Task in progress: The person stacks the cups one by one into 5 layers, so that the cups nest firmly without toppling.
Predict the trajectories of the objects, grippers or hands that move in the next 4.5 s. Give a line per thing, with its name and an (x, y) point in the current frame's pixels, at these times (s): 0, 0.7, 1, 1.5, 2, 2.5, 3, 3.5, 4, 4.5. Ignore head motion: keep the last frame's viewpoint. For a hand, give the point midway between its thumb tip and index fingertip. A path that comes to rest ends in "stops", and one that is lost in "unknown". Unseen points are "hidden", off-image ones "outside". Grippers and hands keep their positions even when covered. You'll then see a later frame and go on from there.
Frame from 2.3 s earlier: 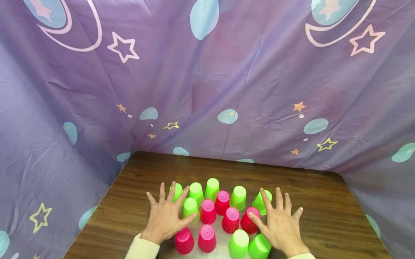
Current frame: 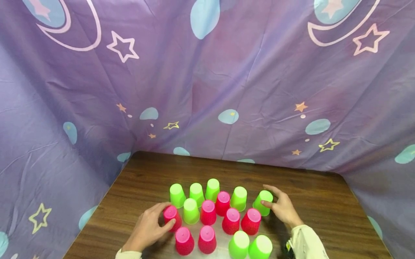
green plastic cup: (263, 203) (261, 201) (261, 201) (261, 196) (257, 186) (249, 179) (249, 173) (245, 172) stops
right hand: (266, 191) (266, 192) (265, 192) (266, 186) (262, 177) (255, 172) (253, 165) (251, 165) stops

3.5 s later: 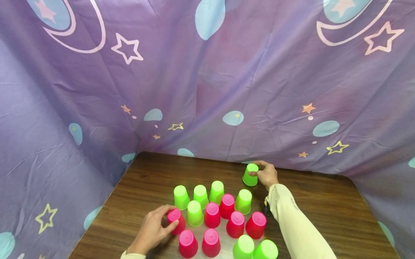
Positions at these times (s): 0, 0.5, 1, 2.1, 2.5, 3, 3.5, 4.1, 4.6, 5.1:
pink plastic cup: (176, 221) (176, 221) (176, 221) (178, 219) (180, 208) (193, 194) (209, 177) (220, 168) (228, 167) (226, 167)
left hand: (184, 213) (184, 212) (185, 213) (186, 211) (189, 199) (202, 187) (217, 171) (229, 163) (237, 162) (234, 162)
right hand: (256, 167) (255, 167) (255, 165) (264, 175) (261, 183) (260, 191) (260, 205) (268, 219) (274, 232) (270, 240)

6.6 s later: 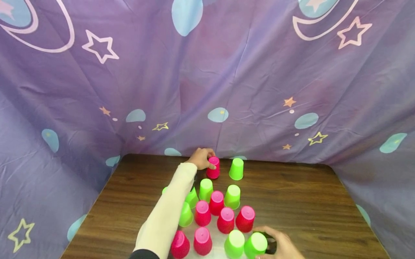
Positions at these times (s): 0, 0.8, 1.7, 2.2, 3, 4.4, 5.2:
green plastic cup: (255, 246) (255, 246) (257, 245) (259, 243) (258, 231) (251, 183) (251, 177)
left hand: (221, 162) (226, 162) (217, 164) (216, 176) (213, 185) stops
right hand: (259, 240) (260, 241) (262, 239) (264, 236) (262, 222) (255, 175) (256, 169)

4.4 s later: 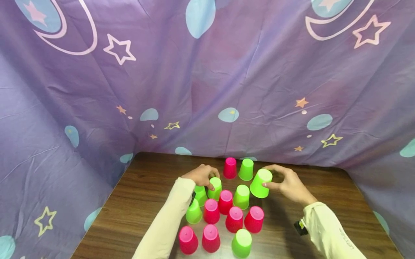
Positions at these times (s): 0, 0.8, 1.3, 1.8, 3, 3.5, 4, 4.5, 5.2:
green plastic cup: (261, 183) (261, 178) (262, 175) stops
green plastic cup: (215, 189) (215, 189) (215, 188) (215, 189) (215, 186) (211, 177) (213, 169) stops
left hand: (222, 184) (222, 184) (222, 184) (222, 184) (223, 181) (219, 170) (221, 162) (221, 162) (215, 162)
right hand: (265, 176) (266, 170) (268, 168) (268, 167) (280, 167) (276, 179) (266, 193) (259, 203) (258, 207)

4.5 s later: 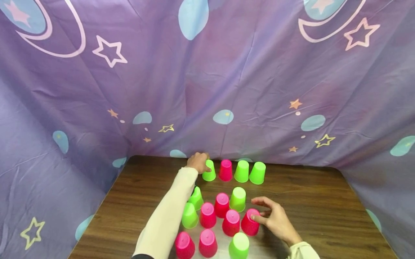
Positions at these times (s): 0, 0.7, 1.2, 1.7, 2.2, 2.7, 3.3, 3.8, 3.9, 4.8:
pink plastic cup: (250, 222) (250, 222) (251, 222) (251, 222) (251, 221) (253, 215) (262, 195) (269, 186) (271, 184) (274, 177)
left hand: (216, 164) (211, 164) (205, 179) (200, 191) (203, 192) (201, 190) (201, 188) stops
right hand: (255, 205) (254, 209) (254, 213) (254, 214) (254, 213) (256, 205) (267, 187) (273, 176) (275, 175) (279, 168)

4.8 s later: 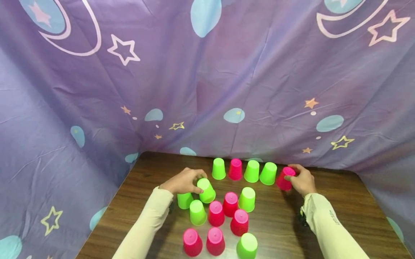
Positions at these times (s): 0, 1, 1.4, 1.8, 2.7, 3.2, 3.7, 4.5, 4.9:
green plastic cup: (206, 190) (209, 181) (212, 172) (217, 166) (224, 157) stops
left hand: (211, 185) (215, 174) (219, 165) (223, 159) (231, 151) (234, 149) (233, 148) (212, 164) (196, 180)
right hand: (291, 170) (301, 173) (306, 182) (297, 191) (258, 223) (252, 233) (250, 241) (251, 238) (251, 236)

